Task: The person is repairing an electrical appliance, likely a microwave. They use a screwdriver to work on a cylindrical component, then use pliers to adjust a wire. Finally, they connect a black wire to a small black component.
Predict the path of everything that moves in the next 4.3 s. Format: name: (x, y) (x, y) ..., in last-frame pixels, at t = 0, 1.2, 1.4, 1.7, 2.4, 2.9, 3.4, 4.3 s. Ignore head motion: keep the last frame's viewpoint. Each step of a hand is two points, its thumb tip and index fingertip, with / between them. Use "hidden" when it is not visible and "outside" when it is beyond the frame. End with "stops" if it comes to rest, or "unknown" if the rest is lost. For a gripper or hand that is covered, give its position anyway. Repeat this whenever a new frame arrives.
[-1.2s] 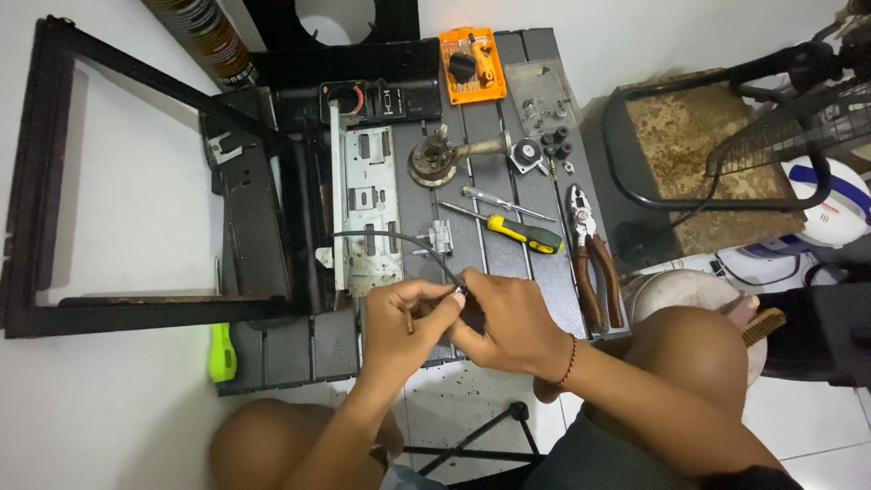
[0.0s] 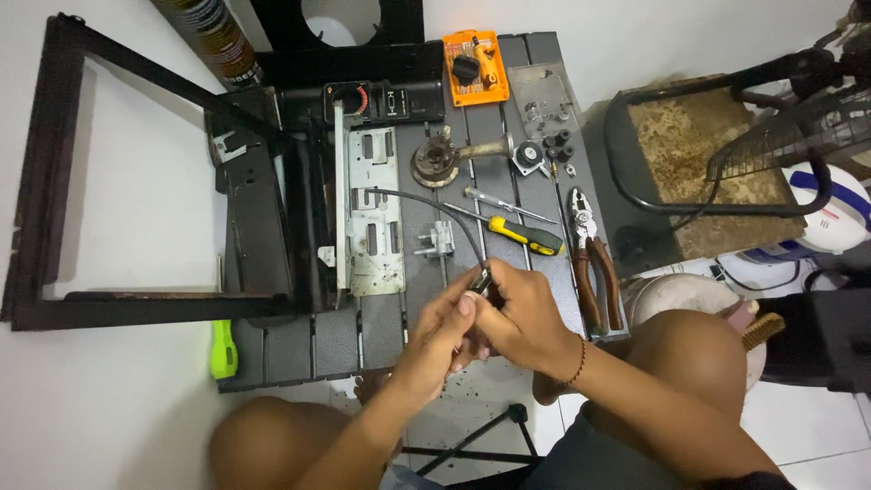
black wire with small black igniter component: (468, 240) (468, 238) (468, 238) (468, 238) (468, 241) (465, 243) (443, 258) (439, 265)
left hand: (471, 301)/(490, 267) (461, 302)/(480, 282) (462, 297)/(481, 278) (465, 292)/(484, 273) (470, 298)/(486, 275) (466, 299)/(485, 282) (438, 296)/(477, 330) (433, 298)/(473, 323)
right hand: (469, 294)/(490, 305) (465, 291)/(463, 297) (468, 292)/(466, 298) (468, 292)/(463, 298) (470, 295)/(466, 302) (461, 292)/(466, 304) (451, 298)/(488, 311) (444, 298)/(479, 316)

